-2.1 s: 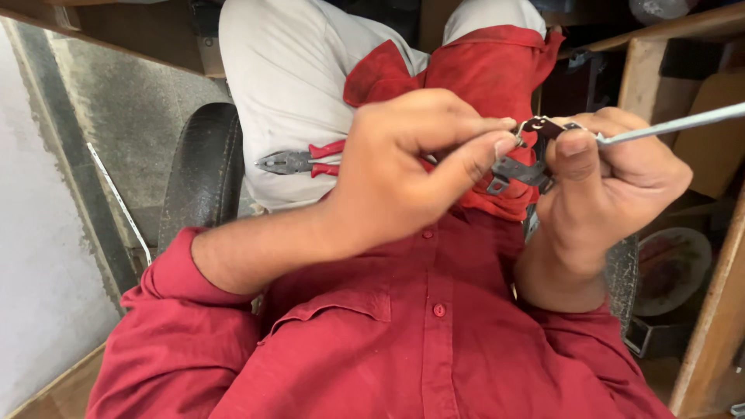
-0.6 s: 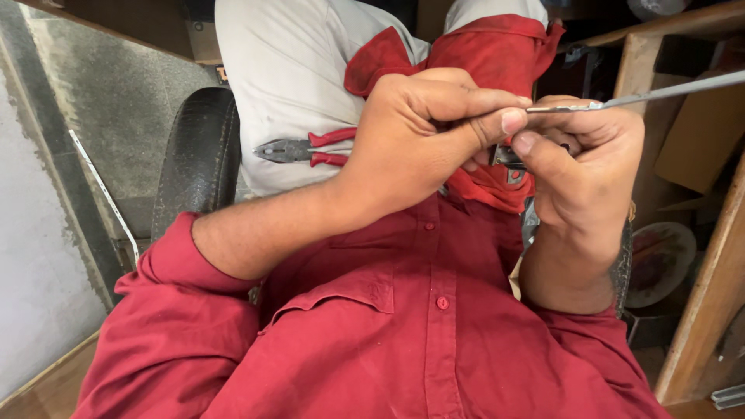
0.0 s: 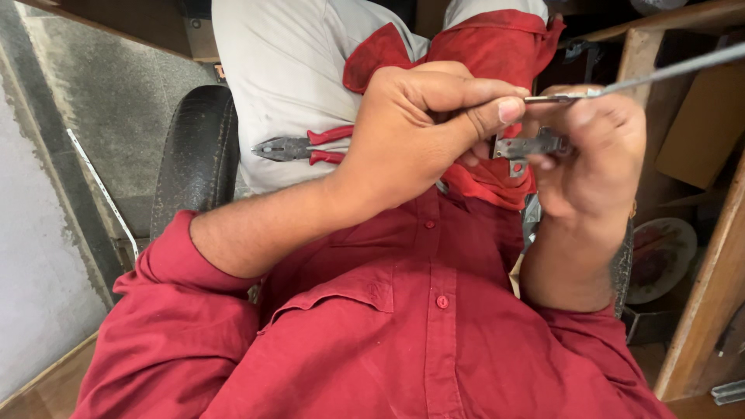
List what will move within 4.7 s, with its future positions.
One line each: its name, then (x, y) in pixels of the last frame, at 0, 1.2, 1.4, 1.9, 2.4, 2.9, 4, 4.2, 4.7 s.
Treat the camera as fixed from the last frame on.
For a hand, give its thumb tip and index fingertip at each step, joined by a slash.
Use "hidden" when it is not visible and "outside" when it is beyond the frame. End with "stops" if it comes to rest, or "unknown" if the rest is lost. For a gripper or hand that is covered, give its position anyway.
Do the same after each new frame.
metal laptop hinge with long rail: (556, 101) (502, 53) (517, 63) (523, 68) (506, 65) (513, 66) (513, 102) (511, 107) (527, 130)
left hand: (511, 105)/(519, 99) (453, 69)/(468, 68) (461, 76)/(475, 75) (468, 74)/(484, 74) (447, 77)/(463, 76) (454, 77)/(469, 80) (467, 107)/(478, 107) (465, 111)/(479, 111) (478, 127)/(494, 133)
right hand: (583, 109)/(550, 114) (517, 133)/(530, 82) (479, 137)/(488, 75) (488, 108)/(482, 86) (504, 108)/(472, 64) (477, 113)/(493, 49) (561, 181)/(648, 80) (551, 177)/(669, 90) (542, 179)/(621, 76)

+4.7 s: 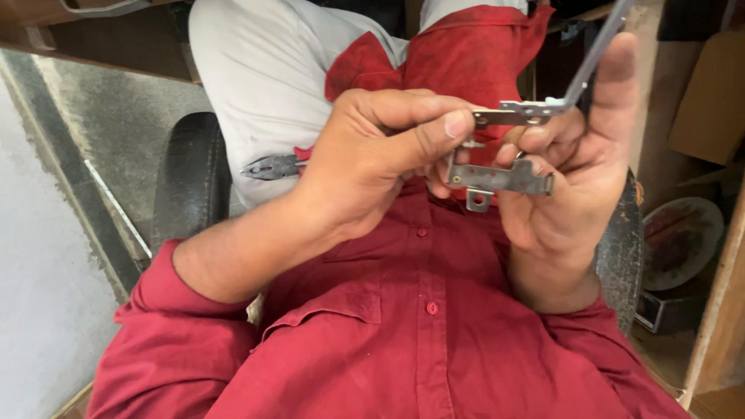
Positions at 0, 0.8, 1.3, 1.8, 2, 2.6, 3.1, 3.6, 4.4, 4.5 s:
metal laptop hinge with long rail: (512, 116) (518, 132) (522, 131) (525, 124) (539, 127) (526, 127) (526, 133) (527, 113) (540, 125) (538, 125)
left hand: (456, 119)/(476, 124) (466, 134)/(483, 138) (469, 132)/(486, 139) (472, 122)/(493, 117) (482, 129)/(504, 130) (475, 124)/(496, 128) (480, 128)/(497, 125) (472, 112)/(496, 111) (483, 119)/(500, 127) (484, 119)/(501, 124)
right hand: (533, 164)/(614, 49) (515, 155)/(490, 87) (510, 152)/(487, 104) (507, 146)/(502, 102) (522, 156)/(535, 99) (510, 145)/(528, 106) (508, 149)/(518, 87) (536, 137)/(574, 120) (495, 157)/(521, 144) (494, 161)/(517, 146)

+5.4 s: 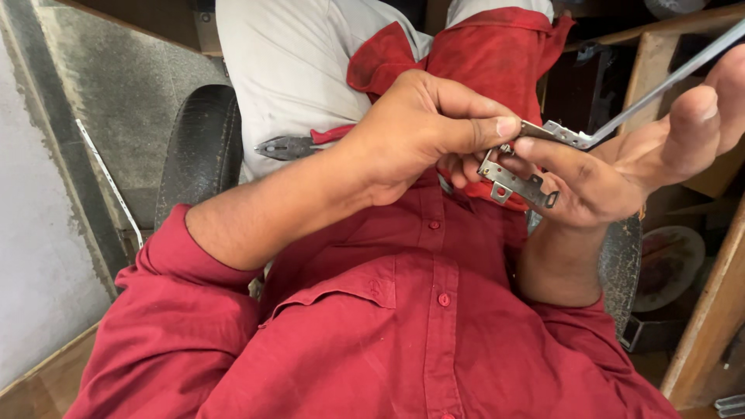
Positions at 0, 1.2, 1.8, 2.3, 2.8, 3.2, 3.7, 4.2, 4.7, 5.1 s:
metal laptop hinge with long rail: (549, 136) (551, 138) (565, 146) (564, 143) (567, 144) (566, 143) (585, 117) (543, 105) (510, 91) (532, 104)
left hand: (505, 123)/(516, 129) (508, 122)/(522, 126) (520, 130)/(533, 136) (517, 129)/(529, 132) (517, 129)/(530, 132) (518, 134)/(536, 132) (528, 118)/(539, 119) (503, 121)/(485, 118) (484, 87)/(470, 50) (497, 104)/(497, 64)
right hand: (541, 180)/(546, 134) (515, 159)/(537, 150) (528, 170)/(551, 157) (532, 156)/(547, 142) (530, 162)/(555, 147) (574, 179)/(704, 98) (598, 134)/(606, 103) (542, 110)/(557, 97) (503, 87)/(512, 71) (524, 100)/(539, 89)

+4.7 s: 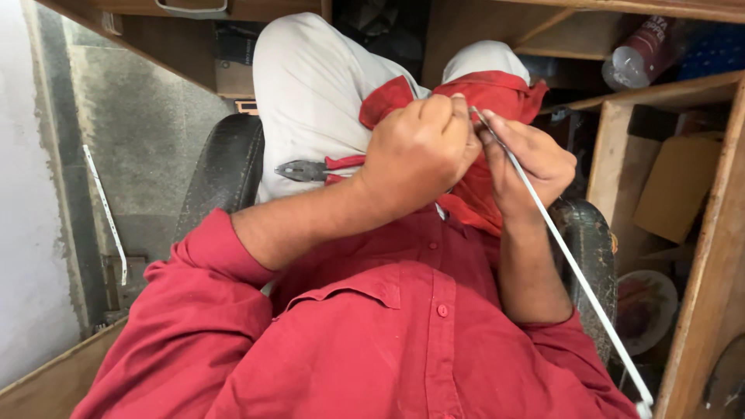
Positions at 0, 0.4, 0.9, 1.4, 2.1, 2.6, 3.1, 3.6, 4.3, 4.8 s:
metal laptop hinge with long rail: (491, 132) (509, 141) (521, 136) (522, 119) (547, 63) (540, 26) (515, 31) (481, 30) outside outside
left hand: (470, 127)/(460, 97) (482, 138)/(481, 107) (479, 137)/(488, 112) (489, 127)/(488, 115) (507, 86)/(519, 82) (491, 66)/(497, 40) (473, 55)/(475, 36) (457, 45)/(464, 56) (456, 31)/(464, 35) outside
right hand: (485, 130)/(492, 117) (503, 140)/(514, 132) (513, 143)/(524, 119) (534, 124)/(537, 107) (567, 48)/(581, 21) (547, 21)/outside (530, 32)/(536, 13) (489, 35)/(493, 11) (507, 5)/outside (544, 10)/outside

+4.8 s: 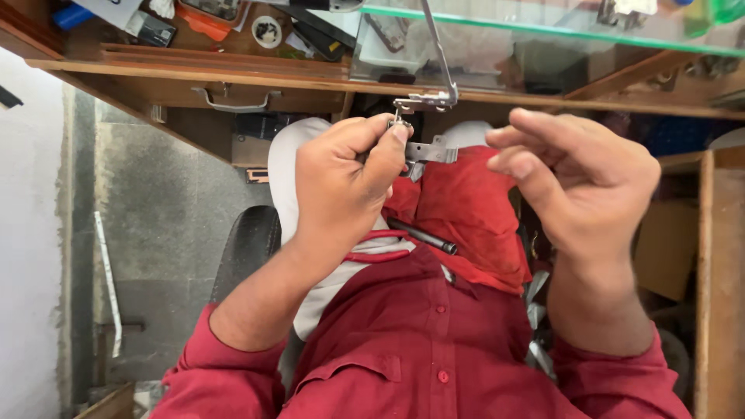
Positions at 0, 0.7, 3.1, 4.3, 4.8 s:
metal laptop hinge with long rail: (423, 104) (424, 129) (423, 108) (484, 167) (500, 177)
left hand: (399, 133)/(407, 135) (403, 150)/(410, 165) (393, 137)/(404, 141) (449, 188)/(460, 199) (459, 196)/(472, 206)
right hand: (514, 157)/(522, 116) (491, 210)/(510, 191) unknown

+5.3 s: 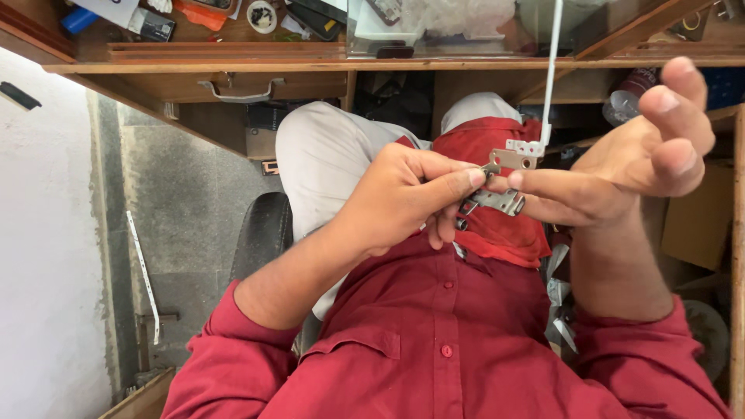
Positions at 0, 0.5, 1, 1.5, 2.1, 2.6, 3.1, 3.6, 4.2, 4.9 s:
metal laptop hinge with long rail: (516, 157) (513, 159) (505, 148) (496, 142) (406, 49) (407, 57) (462, 81) (482, 96) (483, 113) (499, 126)
left hand: (472, 175)/(492, 182) (474, 177)/(495, 181) (470, 172)/(491, 174) (456, 150)/(479, 157) (374, 91)/(398, 82) (377, 95)/(398, 91) (421, 117)/(440, 106) (445, 124)/(452, 100) (455, 139)/(466, 121) (458, 149)/(473, 157)
right hand: (501, 186)/(527, 161) (507, 194)/(505, 157) (489, 182)/(499, 152) (492, 173)/(501, 122) outside outside (479, 111)/(462, 118) (480, 110)/(457, 118) (478, 125)/(467, 137) (488, 136)/(495, 139)

